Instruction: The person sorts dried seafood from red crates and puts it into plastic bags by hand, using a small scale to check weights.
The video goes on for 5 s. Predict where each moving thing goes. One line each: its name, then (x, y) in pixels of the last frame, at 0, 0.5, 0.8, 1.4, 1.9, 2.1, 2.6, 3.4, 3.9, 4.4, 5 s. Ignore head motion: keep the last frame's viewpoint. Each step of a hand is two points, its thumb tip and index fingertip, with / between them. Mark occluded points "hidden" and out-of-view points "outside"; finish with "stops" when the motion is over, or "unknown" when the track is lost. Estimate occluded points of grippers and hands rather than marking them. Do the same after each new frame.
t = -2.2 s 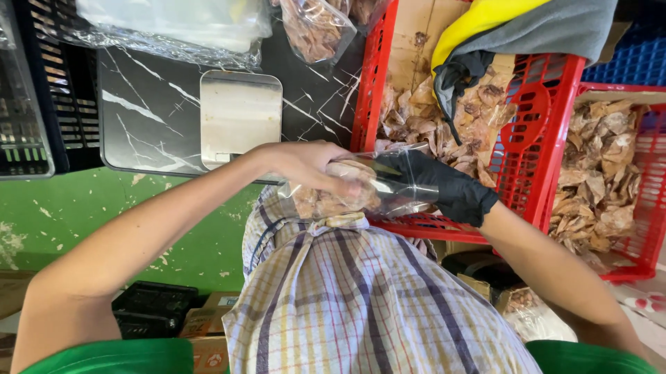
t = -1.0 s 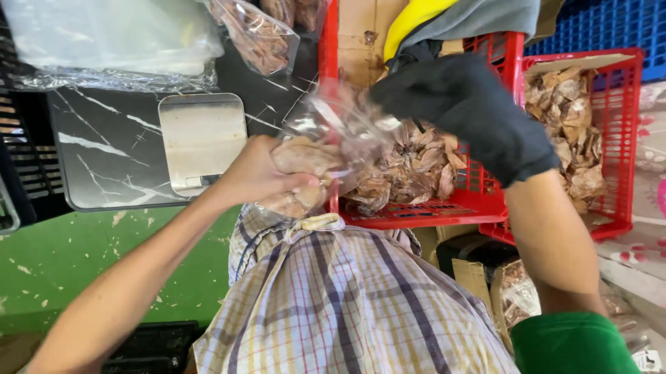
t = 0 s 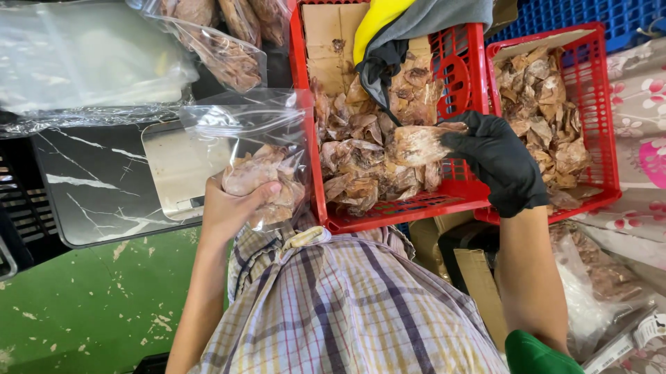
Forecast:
clear zip bag of dried squid: (253, 164) (252, 166) (251, 163) (249, 162) (247, 162) (248, 161) (248, 164) (243, 160) (241, 162) (250, 156) (278, 164)
purple-speckled dried squid piece: (421, 145) (369, 141) (369, 141) (369, 141) (369, 141) (369, 141) (369, 141) hidden hidden hidden hidden
flat tan dried squid piece: hidden hidden hidden (412, 135) (410, 133) (414, 133) (411, 139) (381, 144) (367, 146) stops
left hand: (290, 183)/(265, 173) (287, 185)/(263, 174) (282, 184)/(259, 173) (281, 183)/(261, 172) (279, 184)/(260, 174) (280, 184)/(260, 174) (279, 184)/(257, 173) (274, 180)/(254, 167) (268, 180)/(252, 172) (265, 177)/(251, 172) (276, 185)/(262, 176)
right hand: (435, 139)/(434, 122) (409, 138)/(404, 136) (391, 137)/(393, 130) (431, 129)/(427, 127) (429, 133)/(419, 122) (422, 139)/(419, 123) (404, 135)/(414, 130) (356, 170)/(363, 157) (377, 168)/(371, 144) (380, 146)/(378, 133) (372, 142)/(370, 131)

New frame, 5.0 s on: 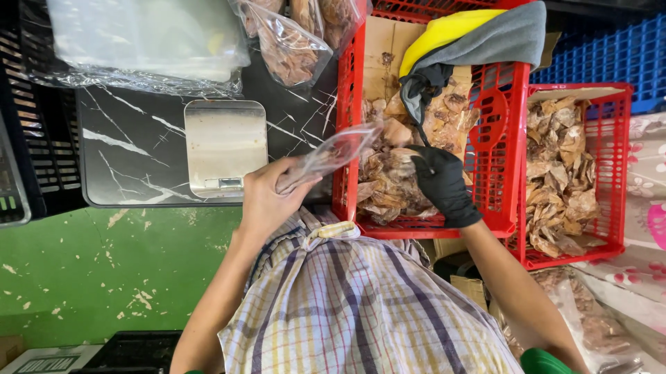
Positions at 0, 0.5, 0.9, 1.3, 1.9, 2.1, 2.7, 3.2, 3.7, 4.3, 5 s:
clear zip bag of dried squid: (325, 159) (333, 163) (330, 157) (332, 158) (330, 157) (335, 153) (346, 153) (347, 148) (349, 148) (370, 160) (373, 156)
flat tan dried squid piece: (406, 155) (422, 147) (420, 158) (429, 147) (446, 177) (434, 192) (422, 185) (417, 165) (402, 174) (418, 163) (399, 174)
left hand: (318, 178)/(307, 168) (306, 174)/(304, 163) (320, 178)/(307, 165) (320, 177)/(309, 165) (307, 150)/(311, 139) (306, 137)/(314, 128) (333, 145)/(332, 135) (335, 141)/(335, 132) (346, 141)/(348, 130) (365, 158)/(365, 146) (357, 162)/(341, 95)
right hand: (408, 155)/(408, 144) (427, 139)/(440, 111) (419, 167)/(414, 156) (426, 144)/(429, 141) (437, 170)/(441, 159) (436, 180)/(434, 166) (424, 176)/(421, 152) (442, 180)/(436, 150) (423, 164)/(418, 144) (440, 167)/(428, 141) (412, 194)/(402, 150)

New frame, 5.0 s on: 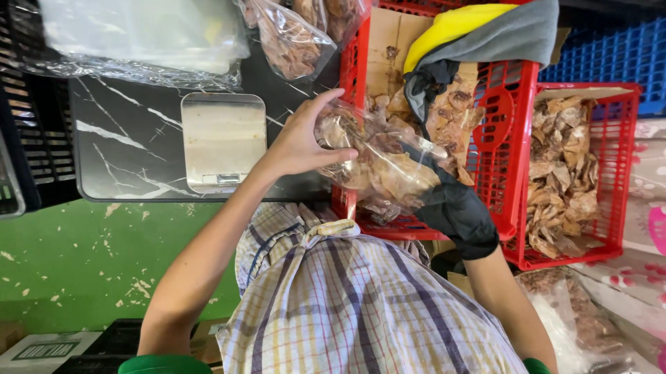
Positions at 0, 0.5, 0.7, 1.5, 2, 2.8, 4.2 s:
clear zip bag of dried squid: (375, 156) (376, 158) (377, 158) (373, 168) (370, 164) (359, 185) (295, 168)
flat tan dried squid piece: (401, 175) (382, 171) (379, 172) (364, 181) (369, 170) (368, 177) hidden
left hand: (358, 161)/(343, 91) (361, 150)/(344, 92) (361, 149)/(344, 93) (352, 150)/(346, 102) (358, 168)/(331, 108) (366, 205)/(340, 191) (294, 180)/(289, 173)
right hand: (414, 195)/(404, 149) (410, 194)/(400, 152) (407, 186)/(397, 147) (416, 175)/(410, 157) (410, 173)/(406, 158) (419, 153)/(413, 142) (432, 185)/(435, 157)

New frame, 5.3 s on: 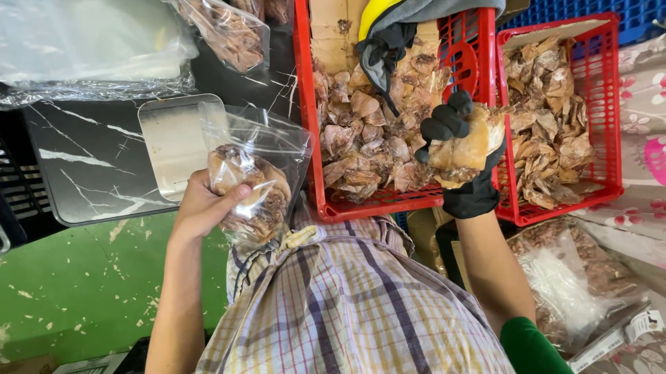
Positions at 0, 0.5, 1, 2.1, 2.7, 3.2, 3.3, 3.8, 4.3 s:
clear zip bag of dried squid: (253, 177) (272, 180) (289, 185) (301, 184) (294, 184) (293, 186) (291, 187) (154, 139) (149, 140)
pale golden dried squid piece: (466, 145) (407, 129) (374, 136) (336, 181) (318, 194) (296, 201) (295, 200) hidden hidden
left hand: (255, 186)/(247, 185) (272, 201)/(259, 195) (287, 212)/(269, 198) (304, 195)/(284, 183) (300, 180)/(287, 171) (305, 194)/(301, 171) (298, 211)/(301, 174) (176, 150)/(147, 134) (171, 181)/(99, 148)
right hand: (466, 106)/(476, 114) (406, 137)/(407, 105) (375, 144)/(372, 110) (351, 178)/(332, 149) (349, 178)/(330, 155) (317, 166)/(312, 161) (326, 166)/(323, 166) (233, 93)/(225, 79) (263, 115)/(258, 103)

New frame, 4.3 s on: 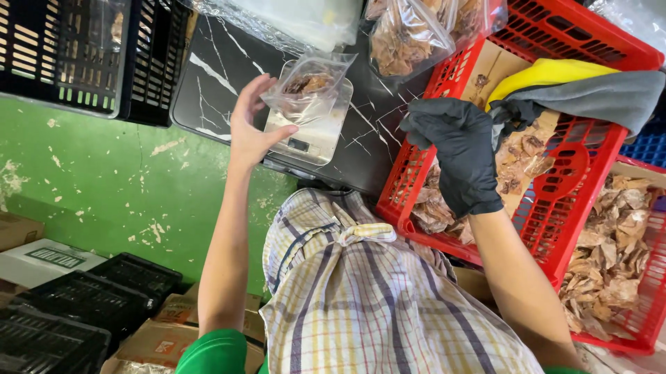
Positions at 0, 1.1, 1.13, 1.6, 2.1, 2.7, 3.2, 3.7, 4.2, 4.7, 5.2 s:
clear zip bag of dried squid: (307, 88) (308, 87) (310, 86) (378, 119) (405, 146) (396, 152) (394, 156) (378, 170) (375, 177) (353, 100) (315, 89)
light orange dried squid piece: hidden hidden hidden (472, 228) (494, 174) (441, 158) (423, 152) (402, 164) (385, 173) hidden hidden
left hand: (303, 130)/(265, 74) (319, 123)/(291, 61) (324, 116)/(291, 81) (385, 147)/(378, 140) (388, 158)/(391, 131) (392, 180)/(393, 144) (381, 173)/(393, 147) (386, 175)/(388, 167) (391, 177)/(386, 173) (343, 110)/(348, 83) (327, 120)/(301, 68)
right hand: (424, 116)/(421, 105) (519, 133)/(512, 134) (524, 147)/(512, 146) (481, 230)/(487, 228) (504, 168)/(506, 150) (449, 152)/(455, 148) (440, 164)/(441, 146) (444, 157)/(432, 152) (410, 176)/(407, 167) (460, 89)/(452, 82) (451, 120)/(451, 109)

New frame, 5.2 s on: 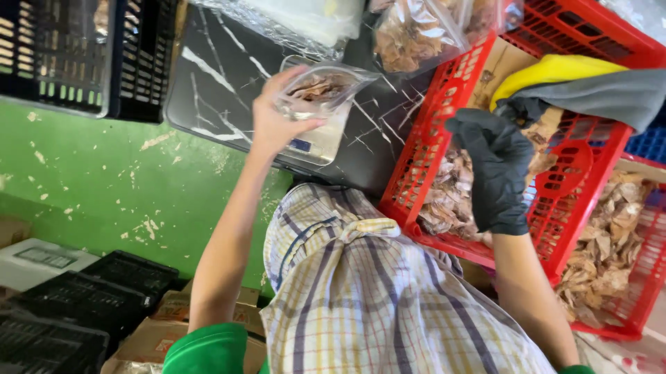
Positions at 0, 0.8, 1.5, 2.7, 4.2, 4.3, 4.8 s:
clear zip bag of dried squid: (321, 91) (316, 94) (316, 94) (316, 94) (307, 112) (310, 110) (321, 104)
small pinkish dried squid piece: hidden hidden hidden (482, 164) hidden hidden (519, 153)
left hand: (333, 123)/(306, 69) (266, 142)/(232, 103) (311, 141)/(268, 83) (283, 145)/(259, 91) (326, 131)/(311, 92) (326, 131)/(314, 98) (295, 155)/(254, 129)
right hand: (461, 123)/(462, 112) (468, 167)/(483, 163) (426, 105)/(420, 91) (516, 161)/(508, 155) (317, 95)/(298, 62) (322, 95)/(326, 91) (574, 146)/(554, 108)

